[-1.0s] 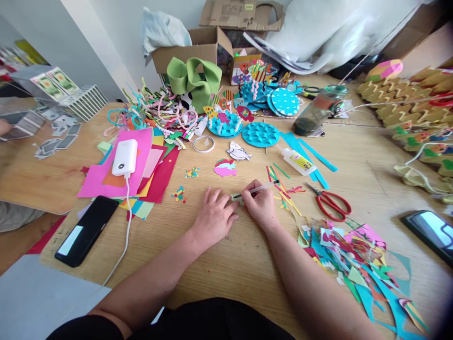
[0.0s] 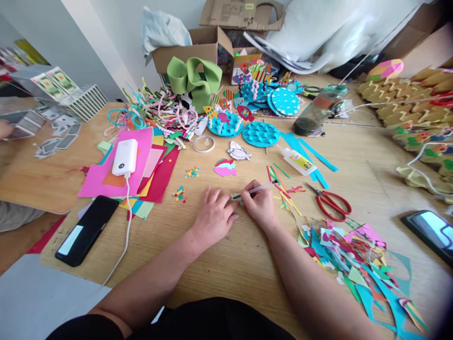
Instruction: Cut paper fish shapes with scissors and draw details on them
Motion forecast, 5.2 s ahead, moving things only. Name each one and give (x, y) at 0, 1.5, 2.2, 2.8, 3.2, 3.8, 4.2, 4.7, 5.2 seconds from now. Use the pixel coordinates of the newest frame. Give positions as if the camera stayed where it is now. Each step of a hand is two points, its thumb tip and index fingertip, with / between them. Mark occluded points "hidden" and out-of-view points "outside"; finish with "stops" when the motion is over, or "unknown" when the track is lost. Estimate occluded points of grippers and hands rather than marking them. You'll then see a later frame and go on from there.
clear pen with black tip: (254, 190) (255, 190) (254, 190) (254, 190) (254, 190) (256, 189) (256, 188) (260, 188) (275, 191)
right hand: (243, 193)/(245, 196) (244, 192)/(245, 195) (243, 193)/(245, 196) (243, 193)/(245, 195) (243, 193)/(245, 196) (243, 189)/(245, 193) (243, 189)/(244, 193) (245, 187)/(247, 192) (258, 181)/(260, 188)

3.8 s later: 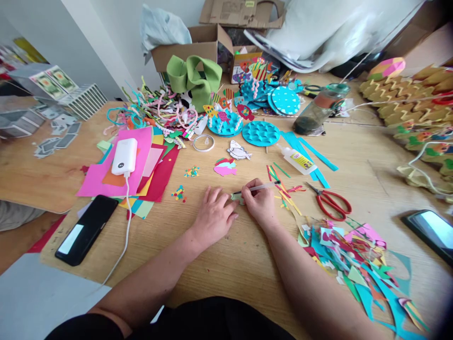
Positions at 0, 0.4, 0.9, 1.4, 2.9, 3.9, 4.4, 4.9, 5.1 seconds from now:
clear pen with black tip: (256, 188) (256, 188) (260, 188) (275, 190) (259, 188) stops
right hand: (243, 189)/(245, 192) (243, 188)/(244, 192) (245, 186)/(247, 191) (258, 181)/(260, 187) (242, 187)/(245, 191) stops

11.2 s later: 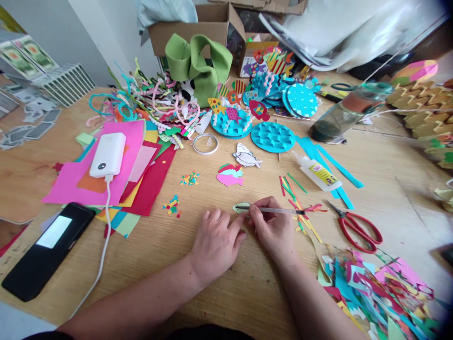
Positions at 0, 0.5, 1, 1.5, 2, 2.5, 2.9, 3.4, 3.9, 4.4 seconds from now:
clear pen with black tip: (270, 210) (270, 210) (272, 211) (300, 217) (285, 211) (274, 205) (272, 205) (272, 206) (240, 189) (241, 193)
light green paper fish: (241, 209) (241, 209) (242, 208) (243, 210) (243, 210) (243, 210) (243, 210) (243, 210) (246, 230) (245, 230)
pink striped paper fish: (229, 176) (229, 176) (229, 176) (229, 176) (229, 176) (229, 176) (229, 176) (229, 176) (226, 177) (233, 189)
left hand: (243, 233)/(245, 214) (244, 233)/(245, 214) (244, 234)/(245, 215) (243, 232)/(245, 214) (242, 231)/(243, 213) (242, 230)/(241, 212) (242, 230)/(241, 212) (241, 230)/(240, 210) (251, 243)/(243, 241) (254, 249)/(243, 248)
right hand: (249, 204)/(252, 210) (250, 204)/(253, 211) (253, 204)/(257, 211) (293, 197)/(281, 192) (274, 196)/(266, 193) (266, 200)/(264, 191) (266, 200)/(262, 193) (263, 199)/(260, 193) (229, 190)/(221, 179) (233, 194)/(224, 189)

